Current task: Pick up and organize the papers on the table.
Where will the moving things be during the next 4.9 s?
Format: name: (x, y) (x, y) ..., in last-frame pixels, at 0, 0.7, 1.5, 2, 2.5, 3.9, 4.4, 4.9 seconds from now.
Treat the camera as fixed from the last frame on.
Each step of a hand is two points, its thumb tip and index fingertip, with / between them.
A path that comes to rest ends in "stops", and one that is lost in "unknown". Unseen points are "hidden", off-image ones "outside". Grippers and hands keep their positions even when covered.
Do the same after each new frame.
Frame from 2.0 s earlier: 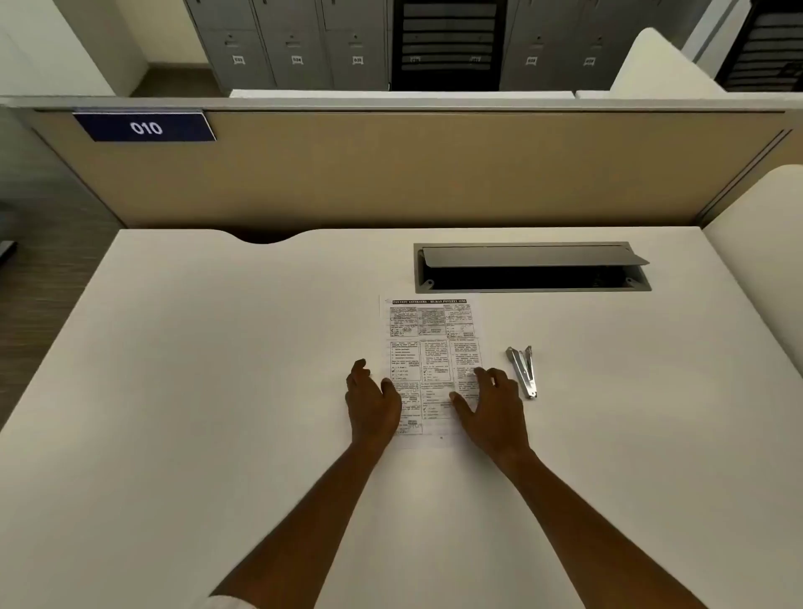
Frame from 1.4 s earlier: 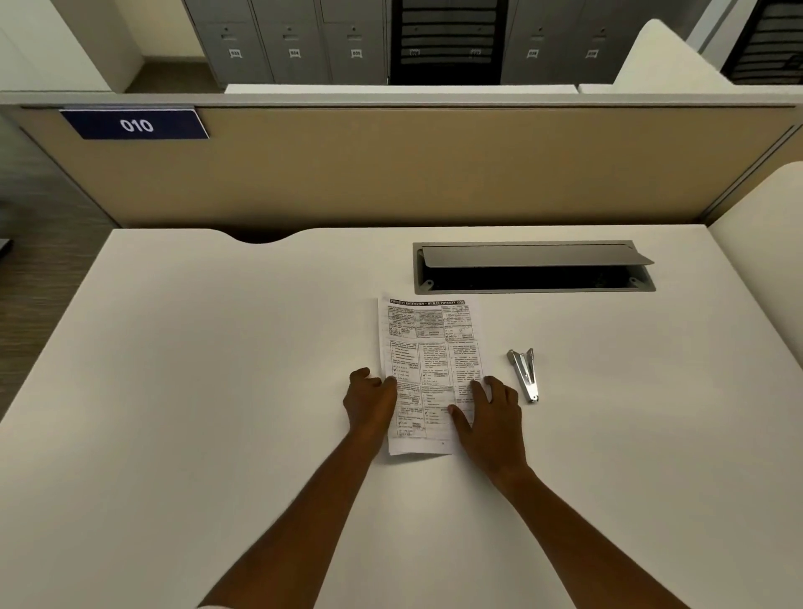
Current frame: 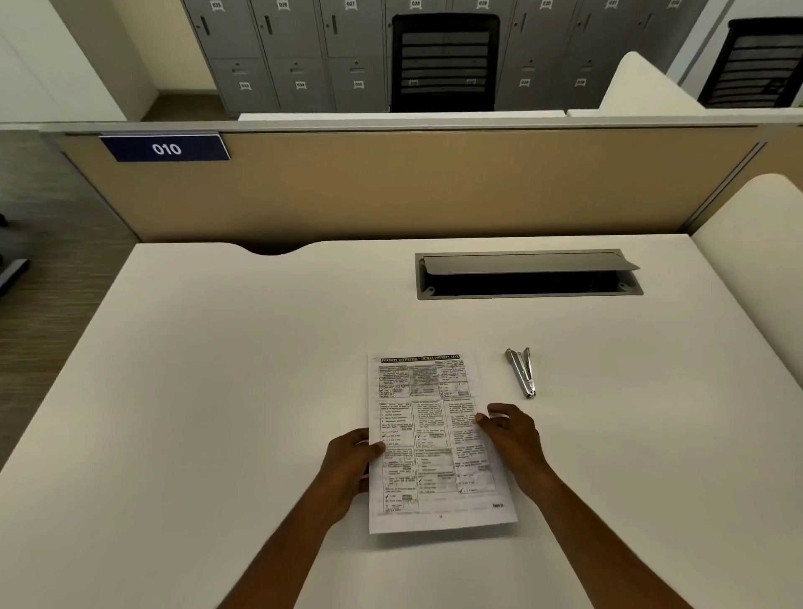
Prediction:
printed paper sheets: (433, 439) (437, 422) (442, 423) (444, 420) (454, 390) (478, 410) (456, 413) (435, 427)
left hand: (383, 448)/(386, 438) (379, 395)/(385, 397) (354, 310)/(363, 311) (360, 318)/(371, 320) (393, 354)/(399, 342) (379, 328)/(352, 295) (392, 364)/(394, 344) (378, 379)/(382, 362)
right hand: (476, 415)/(486, 408) (490, 415)/(491, 401) (508, 411)/(504, 393) (501, 384)/(494, 370) (514, 376)/(511, 359) (546, 370)/(517, 346) (542, 362)/(526, 339) (549, 314)/(534, 302)

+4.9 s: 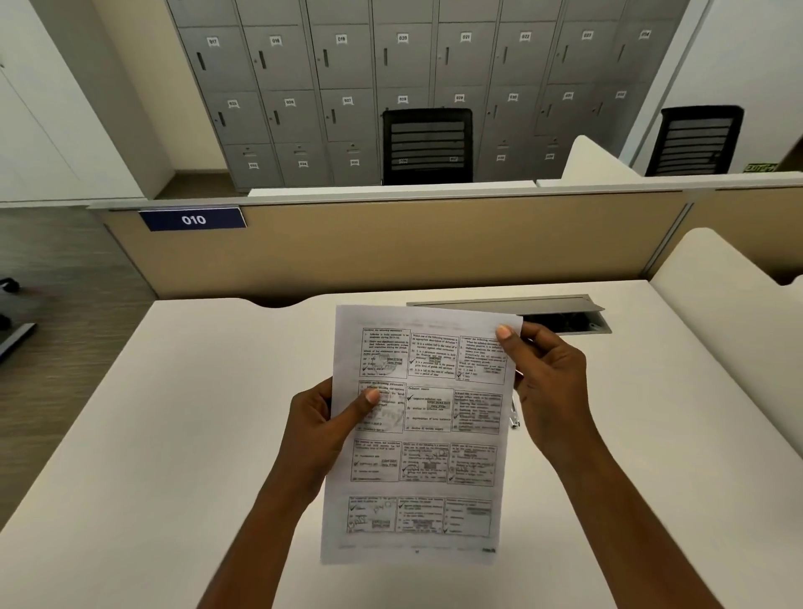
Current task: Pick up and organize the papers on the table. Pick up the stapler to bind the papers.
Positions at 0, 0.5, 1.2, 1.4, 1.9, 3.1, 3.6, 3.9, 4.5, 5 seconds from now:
printed paper sheets: (422, 433) (417, 426) (415, 417) (415, 416) (405, 415) (384, 473) (384, 467) (379, 465) stops
left hand: (373, 392)/(376, 380) (371, 392)/(374, 381) (369, 385)/(372, 374) (371, 385)/(372, 374) (369, 375)/(372, 367) (386, 417)/(385, 403) (458, 483)/(445, 438) (445, 483)/(440, 439) (453, 462)/(445, 427) (452, 460)/(445, 425)
right hand: (505, 332)/(495, 325) (502, 336)/(490, 333) (501, 333)/(488, 331) (500, 333)/(487, 330) (480, 361)/(473, 359) (457, 473)/(456, 475) (455, 472)/(458, 480) (471, 464)/(470, 472) (509, 419)/(522, 416) (513, 425)/(514, 437)

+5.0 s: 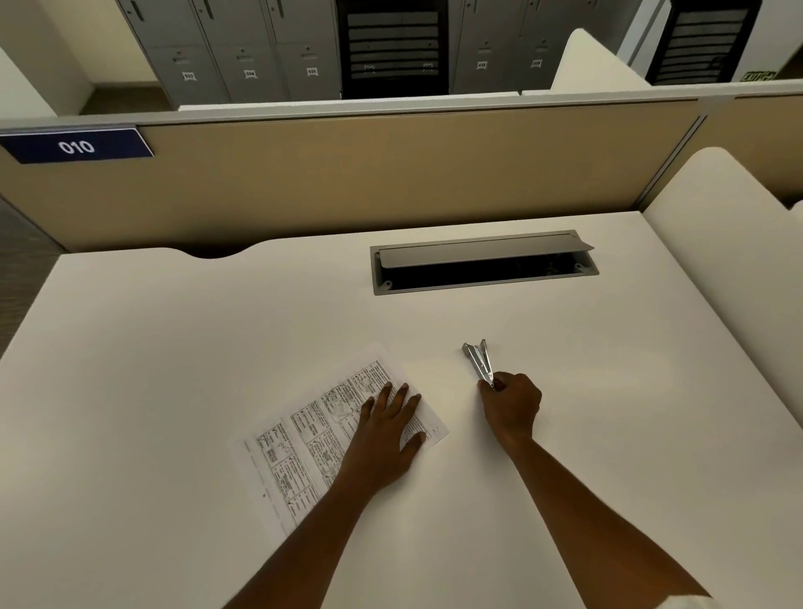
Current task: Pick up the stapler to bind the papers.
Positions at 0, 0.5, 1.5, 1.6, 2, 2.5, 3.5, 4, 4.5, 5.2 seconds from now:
silver metal stapler: (482, 364) (472, 387) (443, 411) (444, 422) (446, 430) (454, 419) (455, 429) stops
left hand: (423, 429)/(415, 390) (451, 402)/(454, 358) (439, 419)/(444, 400) (434, 405)/(430, 386) (439, 397)/(442, 395) (427, 395)/(433, 402) (431, 427)/(430, 395) (431, 432)/(433, 407) stops
right hand: (490, 387)/(491, 400) (467, 392)/(470, 383) (448, 405)/(439, 397) (444, 407)/(435, 396) (442, 415)/(432, 400) (445, 419)/(437, 402) (458, 427)/(446, 421) (456, 428)/(445, 422) stops

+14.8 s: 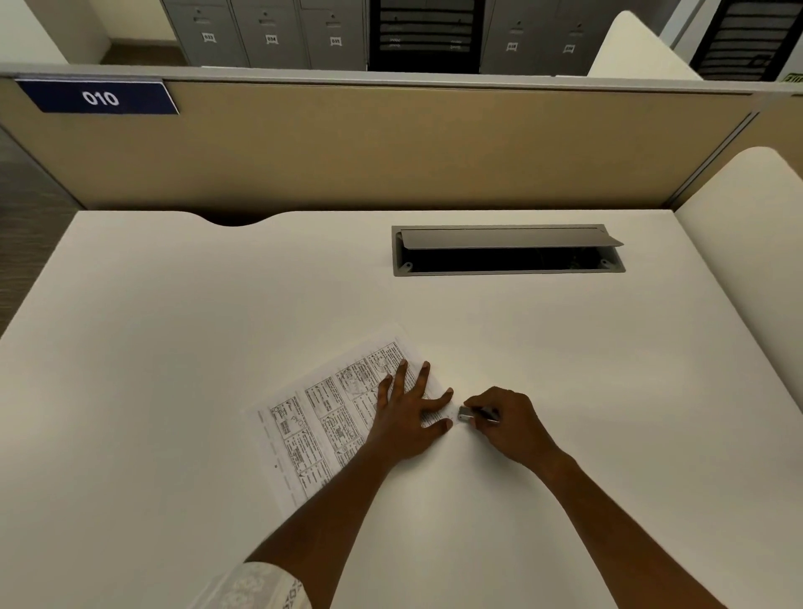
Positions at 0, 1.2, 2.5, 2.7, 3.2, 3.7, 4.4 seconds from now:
left hand: (449, 417)/(449, 389) (447, 416)/(449, 389) (446, 414)/(439, 368) (446, 414)/(444, 377) (446, 414)/(451, 394) (446, 414)/(451, 394) (448, 413)/(434, 362)
right hand: (472, 419)/(466, 406) (475, 416)/(464, 406) (459, 404)/(460, 403) (468, 417)/(460, 409) (472, 419)/(456, 411) (477, 417)/(464, 405) (461, 412)/(454, 406)

